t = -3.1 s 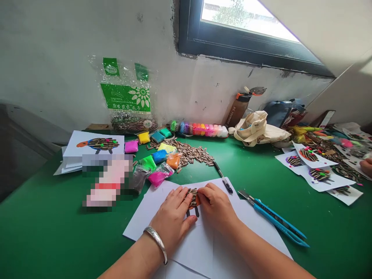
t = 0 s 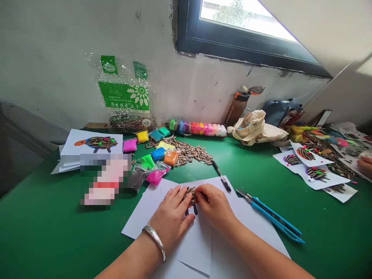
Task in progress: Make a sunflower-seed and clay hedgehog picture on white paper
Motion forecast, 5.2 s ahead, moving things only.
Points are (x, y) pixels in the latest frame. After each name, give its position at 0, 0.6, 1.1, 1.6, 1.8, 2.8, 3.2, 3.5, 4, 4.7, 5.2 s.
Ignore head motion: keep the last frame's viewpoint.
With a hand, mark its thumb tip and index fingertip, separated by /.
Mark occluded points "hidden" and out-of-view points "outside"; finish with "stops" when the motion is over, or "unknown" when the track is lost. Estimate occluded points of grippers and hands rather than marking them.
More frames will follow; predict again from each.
sunflower seed: hidden hidden hidden hidden (179, 160) (199, 193) (196, 195) (196, 196) hidden hidden hidden
right hand: (200, 192)/(196, 197) (202, 195)/(197, 198) (202, 195)/(196, 198) (188, 165)/(184, 168) (185, 165)/(182, 168) (203, 194)/(199, 199) (201, 196)/(199, 202) (201, 198)/(198, 201) (201, 198)/(200, 204) (202, 187)/(193, 185) (201, 188)/(193, 188)

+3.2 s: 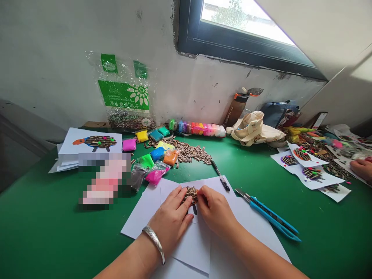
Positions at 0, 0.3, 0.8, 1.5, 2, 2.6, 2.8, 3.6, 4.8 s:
right hand: (200, 196)/(199, 201) (201, 197)/(198, 200) (201, 197)/(199, 204) (201, 187)/(193, 185) (200, 188)/(192, 188) (175, 170)/(173, 170) (176, 168)/(173, 169) (203, 187)/(199, 188) (204, 188)/(199, 187)

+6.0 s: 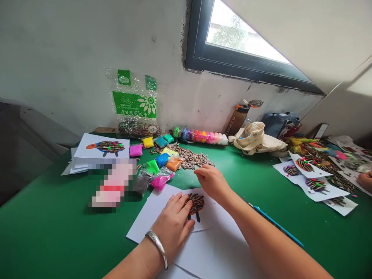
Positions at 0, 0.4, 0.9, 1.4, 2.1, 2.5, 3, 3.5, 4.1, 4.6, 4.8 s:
right hand: (199, 174)/(194, 177) (191, 170)/(189, 172) (197, 167)/(192, 167) (208, 201)/(205, 206) (207, 199)/(205, 204) (210, 198)/(207, 202) (209, 199)/(206, 204) (208, 197)/(204, 200) (208, 198)/(202, 199) (202, 197)/(195, 199) (205, 197)/(200, 199)

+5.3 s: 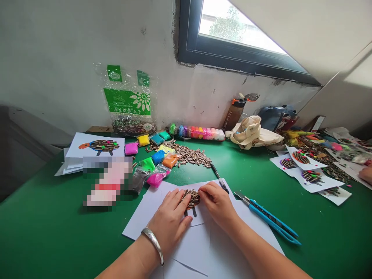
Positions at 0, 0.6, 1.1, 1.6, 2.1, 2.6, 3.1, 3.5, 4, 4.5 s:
hedgehog picture on small white paper: (191, 201) (187, 208) (187, 212) (191, 210) (190, 215) stops
bag of bright green clay: (148, 164) (148, 164) (148, 164) (148, 164) (148, 164) (148, 164) (148, 164) (149, 167) (145, 155) (173, 187)
left hand: (187, 215)/(192, 196) (167, 198)/(176, 191) (169, 207)/(175, 210) (170, 215)/(175, 213) (172, 218)/(174, 214) (149, 189)/(151, 178) (147, 188)/(145, 176) (149, 159)/(147, 155) (147, 150)/(141, 146) (173, 183)/(170, 178)
right hand: (201, 191)/(198, 196) (204, 187)/(201, 192) (204, 188)/(201, 193) (204, 189)/(200, 194) (203, 190)/(199, 193) (202, 191)/(199, 195) (202, 193)/(199, 197) (203, 193)/(198, 198) (206, 183)/(201, 184) (187, 182)/(188, 197)

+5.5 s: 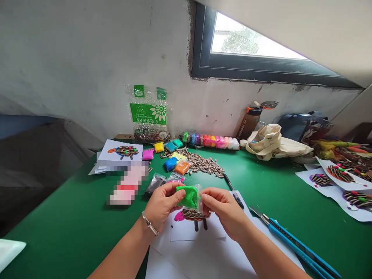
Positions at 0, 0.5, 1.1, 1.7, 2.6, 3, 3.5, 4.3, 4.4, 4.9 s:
bag of bright green clay: (188, 197) (189, 197) (193, 203) (195, 204) (194, 206) (192, 206) (192, 207) (191, 210) (191, 211) (191, 214)
left hand: (187, 191)/(186, 187) (188, 189)/(186, 185) (204, 215)/(199, 186) (195, 209)/(199, 189) (203, 218)/(200, 187) (203, 216)/(195, 188) (203, 217)/(196, 188) (197, 215)/(203, 197) (197, 214)/(203, 196) (193, 212)/(202, 195)
right hand: (202, 195)/(200, 205) (201, 196)/(205, 207) (205, 195)/(208, 208) (204, 196)/(209, 209) (201, 201)/(207, 213) (200, 197)/(208, 211) (202, 206)/(205, 212) (201, 212)/(207, 217) (202, 211)/(208, 217) (203, 215)/(205, 220)

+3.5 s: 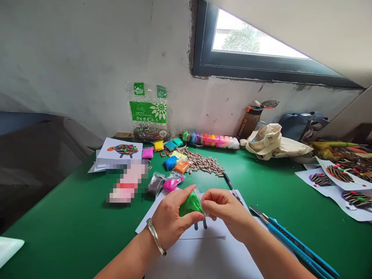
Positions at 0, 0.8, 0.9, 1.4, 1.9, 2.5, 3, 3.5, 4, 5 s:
bag of bright green clay: (192, 205) (191, 208) (191, 209) (190, 213) (190, 212) (191, 216) (190, 215) (193, 213) (191, 207) (191, 204)
left hand: (202, 215)/(196, 187) (196, 213)/(203, 196) (196, 212)/(203, 195) (192, 211)/(202, 193) (191, 211)/(201, 194) (196, 213)/(205, 196) (201, 202)/(204, 197) (199, 199)/(202, 196) (198, 199)/(199, 195) (194, 190)/(195, 199)
right hand: (202, 205)/(204, 211) (201, 210)/(207, 216) (201, 210)/(207, 215) (203, 213)/(205, 218) (200, 209)/(203, 215) (201, 215)/(204, 217) (196, 212)/(198, 216) (200, 202)/(205, 212) (199, 216)/(201, 220) (200, 205)/(197, 198)

